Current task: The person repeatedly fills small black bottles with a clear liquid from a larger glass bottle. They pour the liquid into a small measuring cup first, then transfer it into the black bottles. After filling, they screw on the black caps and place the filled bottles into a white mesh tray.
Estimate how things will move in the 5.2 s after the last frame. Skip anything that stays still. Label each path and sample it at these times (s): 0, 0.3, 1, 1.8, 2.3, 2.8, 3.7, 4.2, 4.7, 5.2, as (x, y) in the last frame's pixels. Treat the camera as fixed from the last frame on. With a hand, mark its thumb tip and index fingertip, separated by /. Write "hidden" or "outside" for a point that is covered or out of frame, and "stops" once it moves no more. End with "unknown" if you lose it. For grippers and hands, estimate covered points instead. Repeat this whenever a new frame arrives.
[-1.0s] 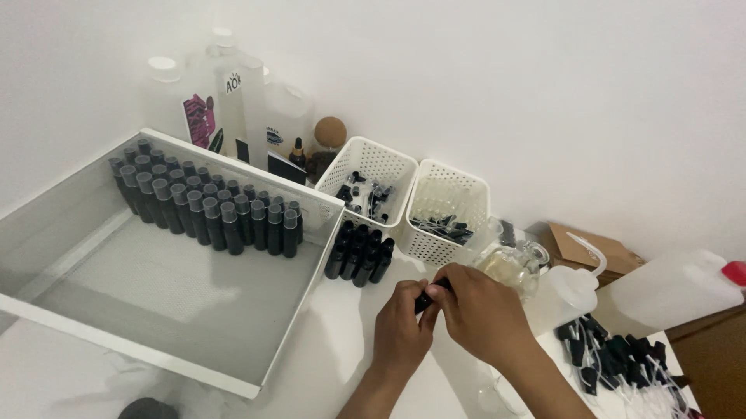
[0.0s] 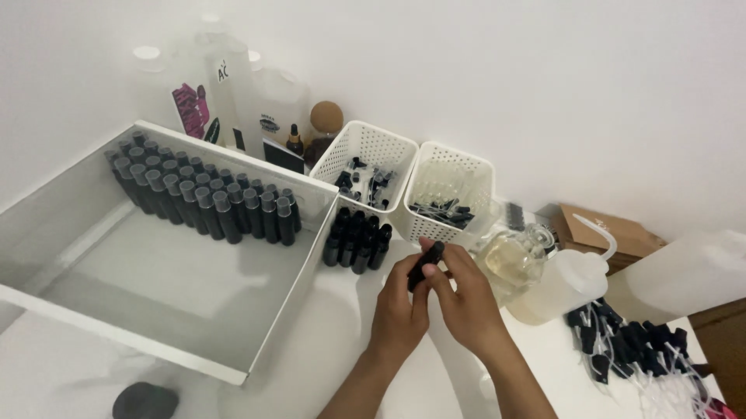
small black spray bottle: (424, 265) (433, 271) (489, 262) (505, 255) (504, 253) (485, 268) (441, 301) (491, 308) (316, 200) (244, 242)
small clear plastic cap: hidden hidden hidden hidden hidden (434, 209) (426, 283) (361, 223) (303, 167) (238, 211)
left hand: (423, 280)/(422, 256) (426, 274)/(424, 256) (416, 199)/(421, 186) (370, 180)/(376, 173) (360, 162)/(370, 159) (419, 202)/(426, 193) (435, 295)/(444, 282) (487, 294)/(487, 266) (311, 173)/(311, 154) (237, 219)/(239, 205)
right hand: (430, 266)/(420, 248) (425, 268)/(424, 253) (485, 242)/(475, 232) (498, 246)/(479, 221) (494, 248)/(476, 224) (473, 259)/(462, 230) (445, 269)/(418, 294) (481, 254)/(453, 278) (534, 248)/(457, 228) (560, 256)/(491, 238)

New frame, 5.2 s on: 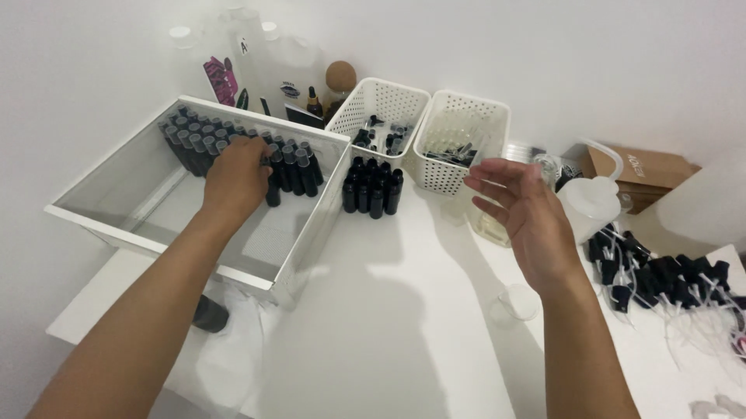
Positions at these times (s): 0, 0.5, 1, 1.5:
small black spray bottle: (272, 186) (272, 180) (278, 176) (286, 172)
left hand: (266, 170)/(267, 158) (262, 170)/(261, 152) (339, 161)/(336, 148) (461, 226)/(451, 201)
right hand: (544, 167)/(485, 162) (560, 167)/(502, 164) (571, 170)/(530, 164) (581, 185)/(578, 174)

